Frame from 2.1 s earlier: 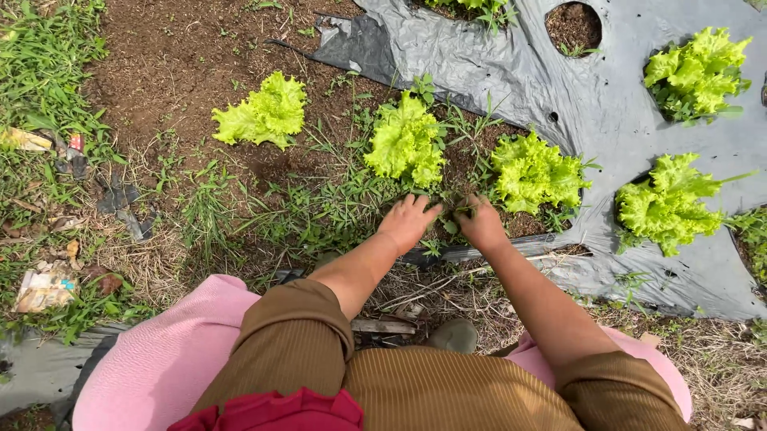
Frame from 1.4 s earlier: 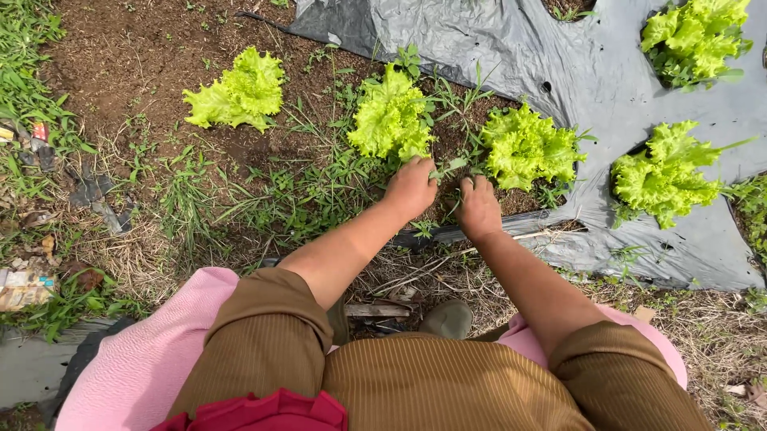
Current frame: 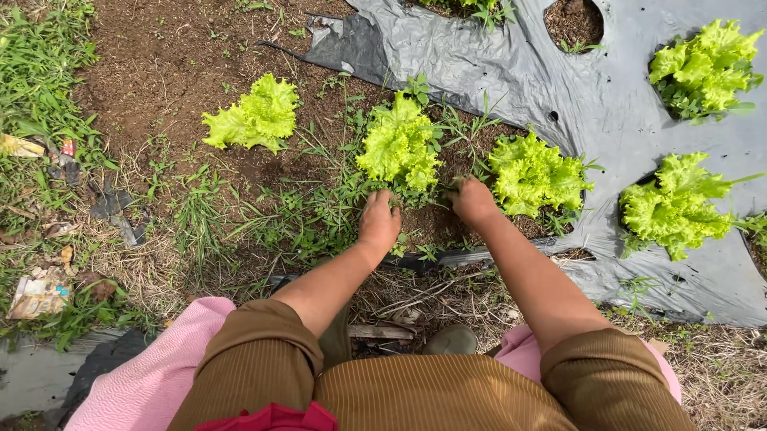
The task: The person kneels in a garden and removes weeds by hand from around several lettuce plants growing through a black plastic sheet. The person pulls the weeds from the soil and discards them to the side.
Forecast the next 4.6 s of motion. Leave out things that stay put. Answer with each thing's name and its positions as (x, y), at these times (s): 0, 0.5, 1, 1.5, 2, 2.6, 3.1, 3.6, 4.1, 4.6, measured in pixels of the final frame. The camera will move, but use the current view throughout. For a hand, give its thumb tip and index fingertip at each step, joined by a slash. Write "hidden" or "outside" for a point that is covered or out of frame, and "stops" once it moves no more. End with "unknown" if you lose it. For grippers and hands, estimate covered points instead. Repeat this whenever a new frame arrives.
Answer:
bunch of grassy weeds: (467, 132) (466, 133) (466, 160) (456, 205) (437, 198) (397, 202) (378, 197) (404, 194) (382, 194) (356, 191)
left hand: (394, 211)/(395, 199) (410, 207)/(413, 205) (413, 219)/(419, 215) (426, 204)/(440, 191) (391, 219)/(395, 211) (380, 202)/(388, 188) (354, 210)/(352, 200) (370, 227)/(375, 211) (367, 213)/(361, 208) (318, 182)/(310, 177)
right hand: (449, 194)/(452, 190) (459, 151)/(478, 135) (457, 178)/(465, 173) (469, 210)/(468, 194) (448, 203)/(445, 191) (410, 206)/(410, 192) (389, 210)/(388, 189) (409, 204)/(410, 192) (394, 199)/(393, 184) (376, 193)/(370, 181)

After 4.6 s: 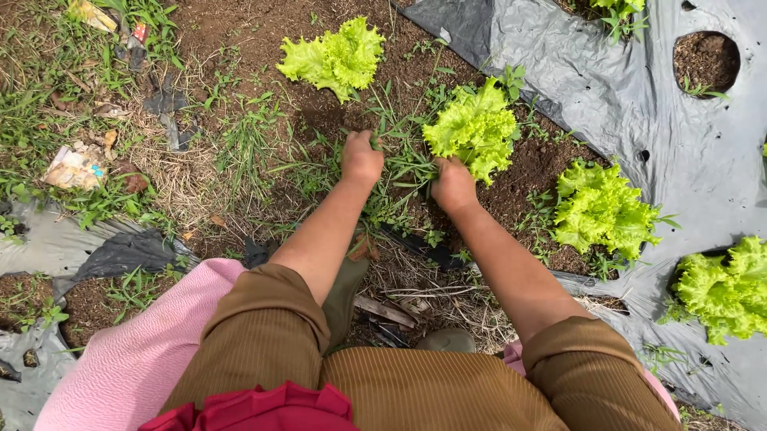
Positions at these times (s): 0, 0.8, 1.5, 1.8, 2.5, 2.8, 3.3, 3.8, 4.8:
bunch of grassy weeds: (417, 171) (420, 171) (380, 145) (378, 158) (386, 141) (404, 133) (444, 163) (422, 163) (389, 220)
left hand: (381, 149)/(374, 141) (399, 146)/(397, 146) (352, 147)/(345, 146) (352, 153)/(337, 154) (350, 163)/(337, 155) (342, 164)/(338, 155) (369, 193)/(375, 172) (370, 188)/(371, 171) (376, 205)/(371, 202)
right hand: (434, 180)/(433, 165) (432, 188)/(437, 175) (411, 161)/(396, 141) (405, 157)/(391, 144) (391, 155)/(396, 150) (405, 147)/(407, 146) (435, 179)/(436, 186) (417, 178)/(424, 190) (414, 225)/(405, 219)

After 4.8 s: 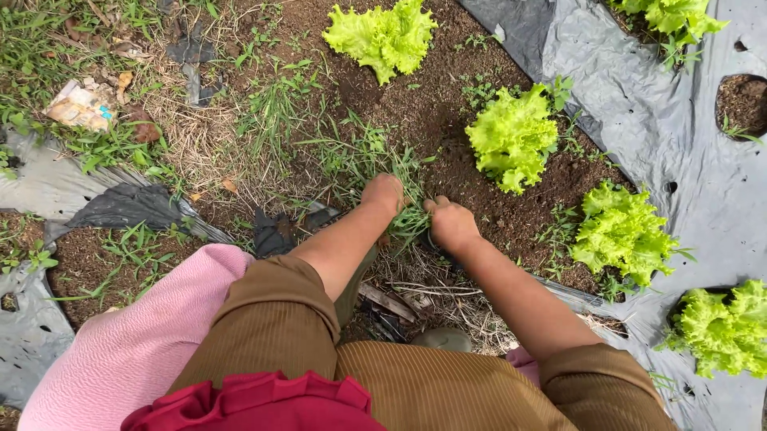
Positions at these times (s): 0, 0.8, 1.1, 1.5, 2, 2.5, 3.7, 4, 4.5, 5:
bunch of grassy weeds: (410, 210) (392, 175) (442, 151) (387, 150) (462, 180) (477, 185) (474, 186) (456, 222) (498, 196) (458, 250)
left hand: (397, 192)/(391, 188) (340, 138)/(327, 123) (362, 160)/(372, 138) (364, 152)/(353, 133) (358, 149)/(357, 161) (370, 136)/(360, 149) (384, 158)/(382, 148) (420, 229)/(415, 224) (431, 223)/(428, 222) (423, 264)/(427, 258)
right hand: (435, 219)/(427, 211) (422, 181)/(427, 184) (434, 174)/(439, 180) (414, 156)/(403, 140) (451, 202)/(454, 191) (470, 203)/(469, 197) (462, 202)/(464, 203) (478, 229)/(460, 214) (495, 209)/(496, 197) (491, 262)/(470, 233)

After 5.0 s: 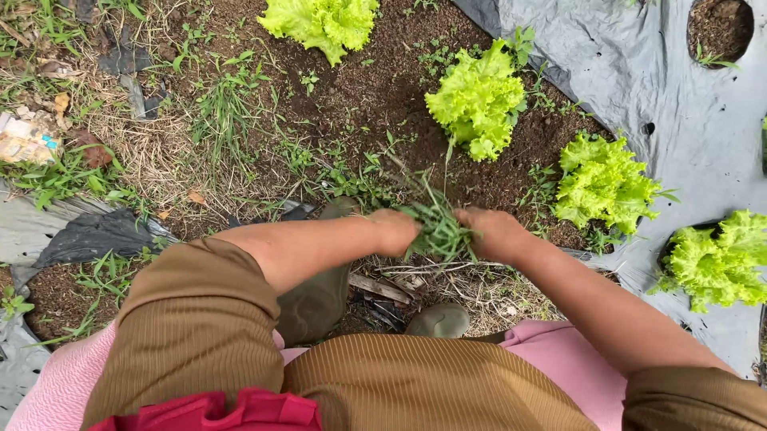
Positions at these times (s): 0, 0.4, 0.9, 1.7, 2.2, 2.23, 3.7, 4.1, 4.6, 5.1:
bunch of grassy weeds: (439, 227) (432, 294) stops
left hand: (405, 248)/(408, 240) (380, 173)/(369, 176) (389, 160)/(376, 171) (405, 123)/(399, 105) (448, 141)/(453, 133) (451, 136)/(457, 125) (448, 101)/(456, 95) (432, 112)/(430, 107) (411, 134)/(417, 132) (419, 145)/(421, 139)
right hand: (471, 236)/(446, 209) (459, 217)/(474, 240) (463, 226)/(465, 231) (450, 157)/(450, 152) (476, 139)/(472, 123) (479, 135)/(476, 120) (430, 137)/(437, 119) (480, 147)/(488, 133) (453, 153)/(464, 132) (460, 163)/(464, 146)

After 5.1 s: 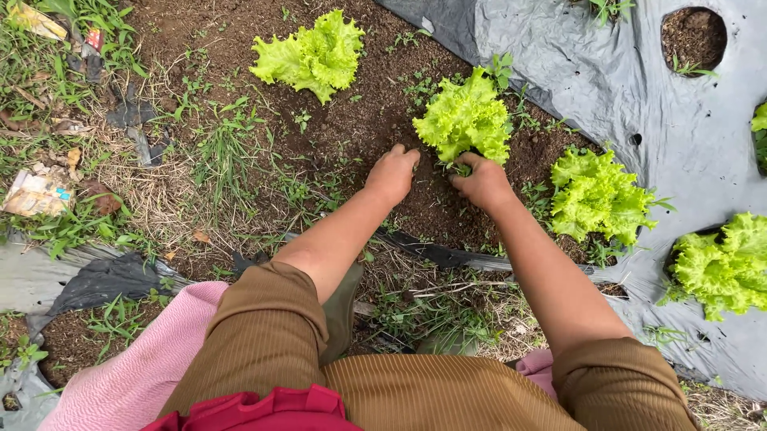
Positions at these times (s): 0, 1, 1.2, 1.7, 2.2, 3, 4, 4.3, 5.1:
left hand: (411, 174)/(413, 167) (414, 172)/(417, 172) (406, 163)/(410, 163) (424, 185)/(435, 169) (406, 160)/(414, 153) (526, 154)/(519, 149) (444, 155)/(459, 153) (446, 153)/(452, 152) (437, 151)/(442, 151)
right hand: (451, 188)/(454, 172) (453, 180)/(453, 171) (434, 178)/(437, 171) (445, 185)/(445, 169) (417, 203)/(420, 171) (508, 203)/(506, 197) (470, 151)/(471, 145) (476, 150)/(476, 143) (475, 154)/(479, 155)

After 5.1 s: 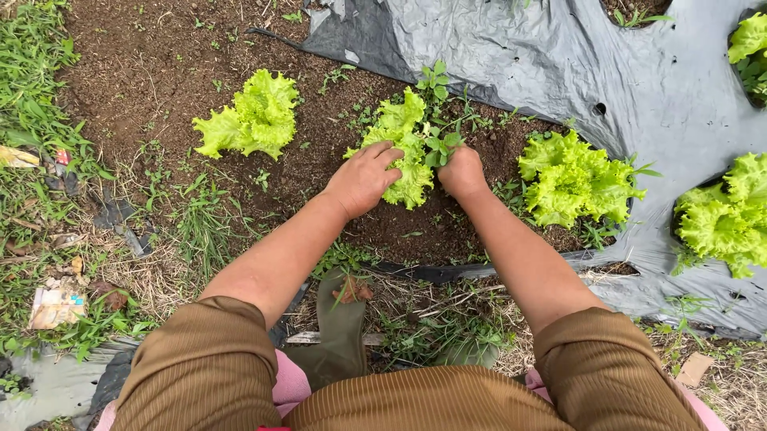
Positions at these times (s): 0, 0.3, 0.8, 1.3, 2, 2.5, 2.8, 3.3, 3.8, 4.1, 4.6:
bunch of broad-leaved weeds: (441, 148) (538, 109) (462, 110) (407, 106) (426, 87) (399, 92) (386, 122) (401, 86) (370, 117) (391, 88) (349, 126)
left hand: (389, 178)/(395, 177) (411, 184)/(403, 175) (435, 136)/(411, 98) (421, 188)/(421, 162) (423, 197)/(425, 167) (418, 194)/(428, 168) (429, 190)/(435, 179) (422, 197)/(439, 181) (433, 213)/(424, 205) (331, 128)/(337, 120) (322, 143)/(325, 135)
right hand: (438, 163)/(444, 161) (495, 122)/(504, 119) (468, 133)/(474, 121) (413, 133)/(413, 103) (429, 106)/(437, 85) (391, 117)/(400, 91) (373, 163)/(395, 125) (387, 117)/(400, 91) (370, 146)/(375, 122) (381, 117)/(390, 93) (368, 134)/(358, 125)

